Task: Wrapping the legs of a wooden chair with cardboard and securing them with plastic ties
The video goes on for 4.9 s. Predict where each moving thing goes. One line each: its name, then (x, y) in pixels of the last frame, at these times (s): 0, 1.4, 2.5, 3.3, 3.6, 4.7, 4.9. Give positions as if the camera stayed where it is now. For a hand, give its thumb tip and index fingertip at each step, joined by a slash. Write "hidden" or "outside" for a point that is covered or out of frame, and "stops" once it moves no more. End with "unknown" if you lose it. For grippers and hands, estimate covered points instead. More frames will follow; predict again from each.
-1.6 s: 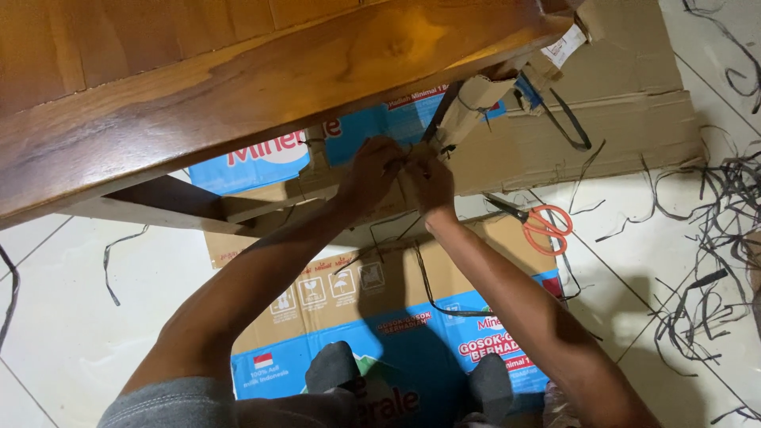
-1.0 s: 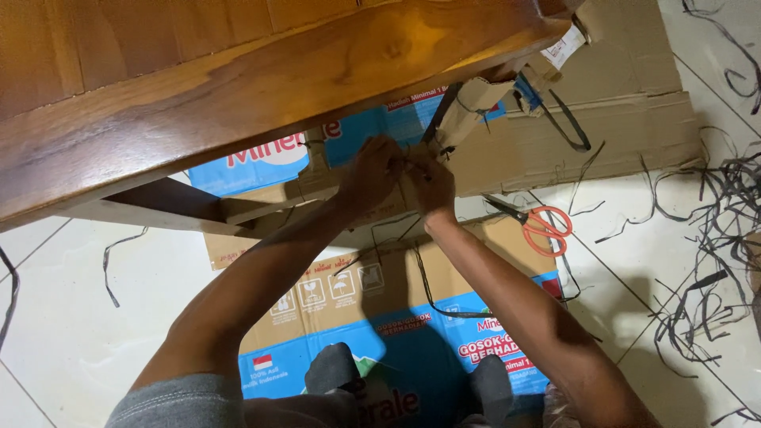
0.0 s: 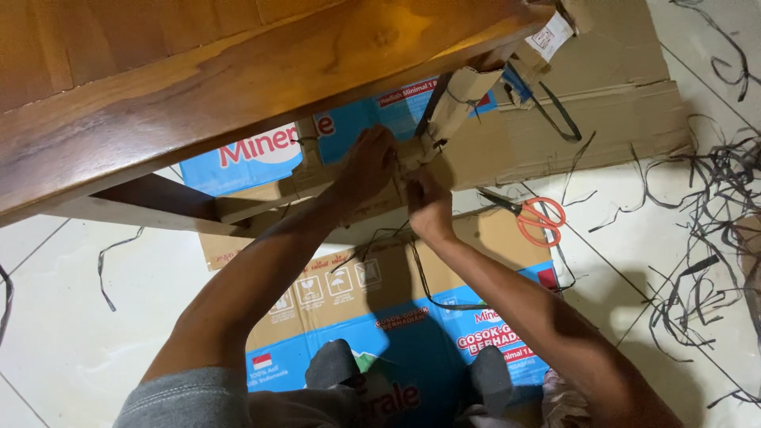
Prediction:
orange-handled scissors: (524, 213) (516, 212) (471, 236) (435, 204) (434, 202) (467, 231) (467, 231)
black plastic tie: (400, 170) (386, 191) (382, 188) (386, 188) (385, 187) (381, 225) (376, 219)
left hand: (398, 146)/(397, 149) (385, 187)/(390, 181) (377, 184)/(386, 183) (381, 185)/(389, 182) (381, 185)/(388, 179) (386, 213)/(391, 201) (367, 206)/(375, 193)
right hand: (406, 177)/(407, 175) (523, 226)/(521, 204) (477, 248)/(459, 242) (434, 216)/(440, 222) (433, 217)/(444, 224) (372, 228)/(387, 245) (387, 223)/(394, 230)

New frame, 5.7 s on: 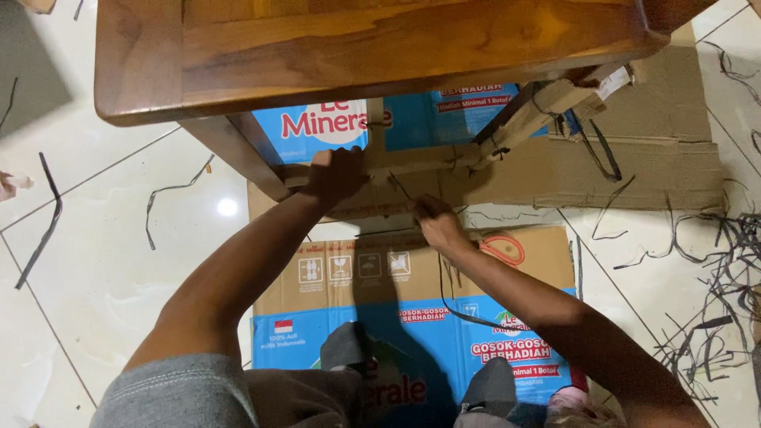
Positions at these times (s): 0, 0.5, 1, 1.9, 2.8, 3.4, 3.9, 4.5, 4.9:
black plastic tie: (407, 195) (393, 189) (401, 195) (398, 212) (354, 185) (349, 170) (350, 170) (368, 183) (410, 185)
left hand: (370, 181)/(352, 161) (361, 173)/(352, 166) (366, 181)/(356, 146) (366, 177)/(352, 158) (345, 147)/(346, 138) (349, 146)/(346, 140) (349, 141)/(350, 147) (362, 160)/(360, 130) (385, 175)/(375, 148)
right hand: (410, 219)/(414, 227) (394, 209)/(397, 209) (407, 215)/(410, 205) (401, 217)/(404, 231) (351, 174)/(350, 187) (344, 166)/(346, 181) (346, 167)/(347, 188) (367, 201)/(374, 214) (412, 194)/(416, 201)

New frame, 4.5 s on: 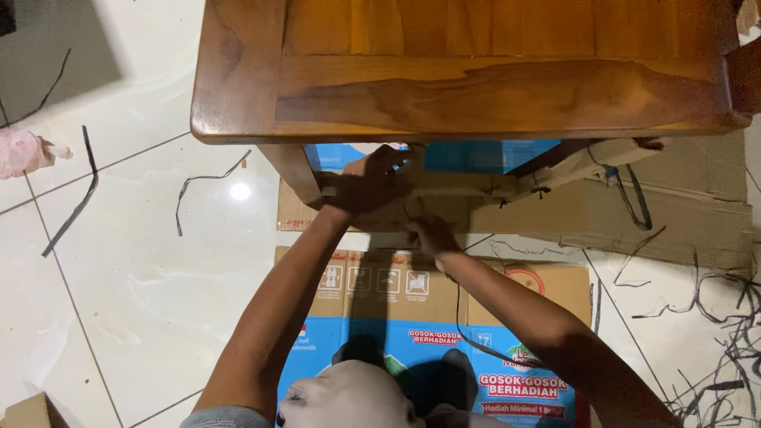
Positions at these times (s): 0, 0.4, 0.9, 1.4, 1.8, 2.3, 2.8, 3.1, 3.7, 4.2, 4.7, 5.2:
black plastic tie: (408, 207) (448, 213) (428, 207) (427, 216) (428, 214) (427, 203) (433, 202) (434, 199) (435, 187) stops
left hand: (408, 185)/(410, 155) (427, 202)/(421, 175) (429, 198)/(420, 171) (432, 190)/(426, 169) (440, 170)/(429, 165) (438, 177)/(430, 175) (438, 180)/(434, 176) (439, 186)/(433, 181) (434, 175)/(433, 172) (444, 181)/(435, 173) (444, 183)/(436, 170) (442, 183)/(428, 176)
right hand: (403, 222)/(406, 235) (447, 220)/(449, 226) (428, 197)/(427, 208) (430, 204)/(435, 207) (425, 197)/(429, 203) (430, 206)/(429, 216) (434, 208)/(434, 208) (440, 202)/(426, 191) (433, 182)/(441, 189) (434, 186)/(437, 185) (433, 181)/(434, 182) (445, 184)/(445, 180)

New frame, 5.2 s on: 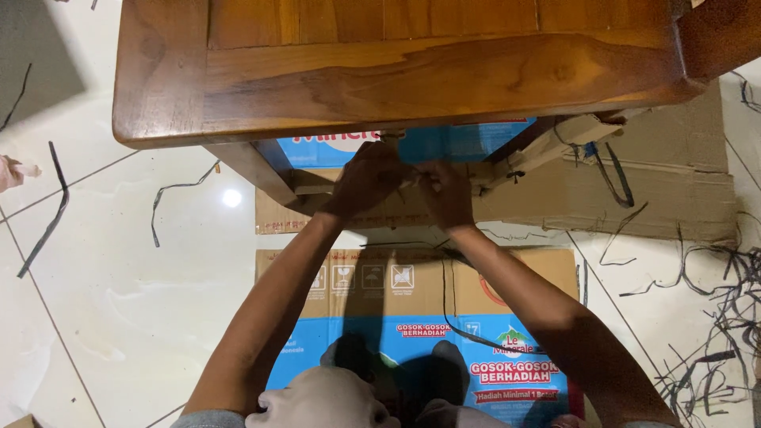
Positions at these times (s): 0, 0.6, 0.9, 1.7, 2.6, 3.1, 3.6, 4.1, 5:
black plastic tie: (411, 175) (412, 173) (413, 173) (406, 177) (413, 183) (410, 181) (410, 186) (405, 190) (403, 174)
left hand: (417, 174)/(404, 168) (417, 181)/(413, 168) (422, 180)/(414, 164) (394, 153)/(394, 152) (412, 163)/(414, 148) (402, 167)/(408, 148) (407, 171)/(410, 146) (403, 194)/(401, 191) (409, 176)/(411, 171)
right hand: (421, 175)/(421, 171) (418, 176)/(422, 164) (413, 176)/(420, 166) (418, 201)/(417, 192) (416, 197)/(417, 198) (414, 187)/(411, 187) (414, 204)/(414, 200) (412, 179)/(410, 187) (411, 183)/(410, 177)

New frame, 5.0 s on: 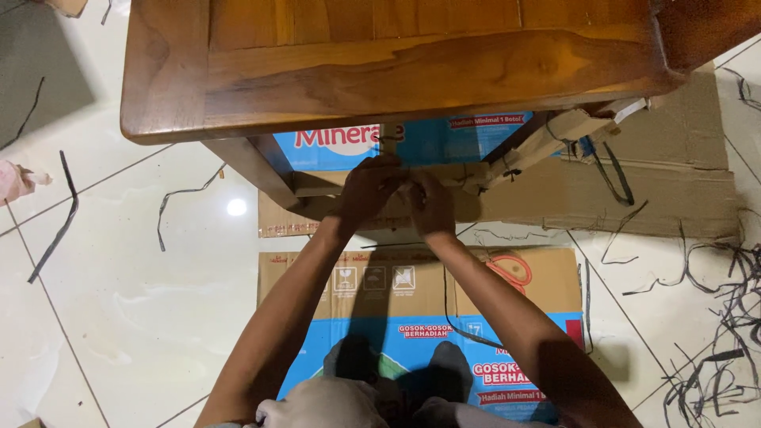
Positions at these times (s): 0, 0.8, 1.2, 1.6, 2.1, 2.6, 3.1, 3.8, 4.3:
flattened blue Le Minerale cardboard sheet: (354, 145) (354, 145) (354, 145) (354, 145) (354, 145) (354, 145) (354, 145) (354, 145) (385, 158)
black plastic tie: (403, 176) (404, 177) (405, 179) (405, 180) (404, 179) (404, 184) (404, 186) stops
left hand: (409, 176)/(411, 171) (404, 177)/(401, 173) (405, 179)/(401, 172) (405, 177)/(402, 175) (404, 180)/(405, 180) (402, 177)/(400, 178) (404, 172)/(401, 172) (274, 221)/(253, 213) (257, 201)/(254, 207)
right hand: (411, 183)/(410, 177) (406, 182)/(409, 182) (410, 190)/(408, 178) (410, 184)/(408, 181) (410, 181)/(409, 181) (418, 196)/(419, 191) (415, 203)/(415, 205) (487, 238)/(489, 242) (483, 239)/(487, 248)

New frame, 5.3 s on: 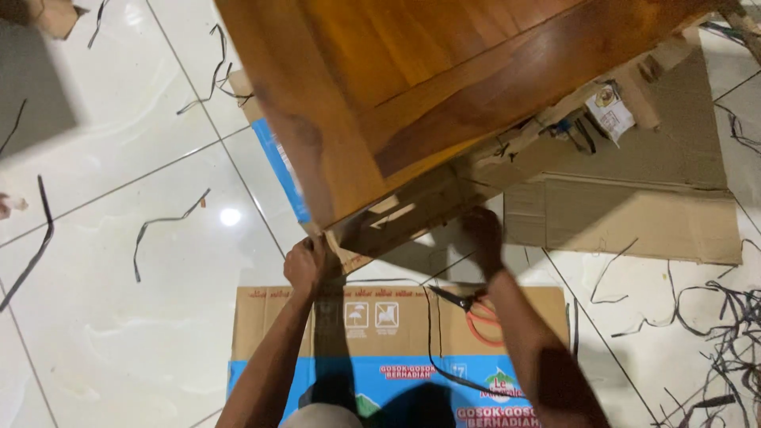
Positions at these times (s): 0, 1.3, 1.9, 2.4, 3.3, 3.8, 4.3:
wooden chair: (446, 71) (489, 64) (476, 40) (462, 33) (384, 43) (376, 31) (376, 31)
flattened blue Le Minerale cardboard sheet: (339, 208) (348, 181) (364, 153) (364, 150) (361, 191) stops
left hand: (319, 239)/(313, 243) (336, 240)/(335, 263) (329, 193)/(317, 201) (327, 182)/(323, 203) (331, 221)/(327, 240) (394, 269)/(393, 251) (442, 325)/(439, 317)
right hand: (477, 212)/(467, 213) (445, 253)/(443, 257) (448, 227)/(449, 229) (428, 244)/(427, 250) (445, 256)/(450, 258) (493, 267)/(496, 271) (639, 223)/(653, 210)

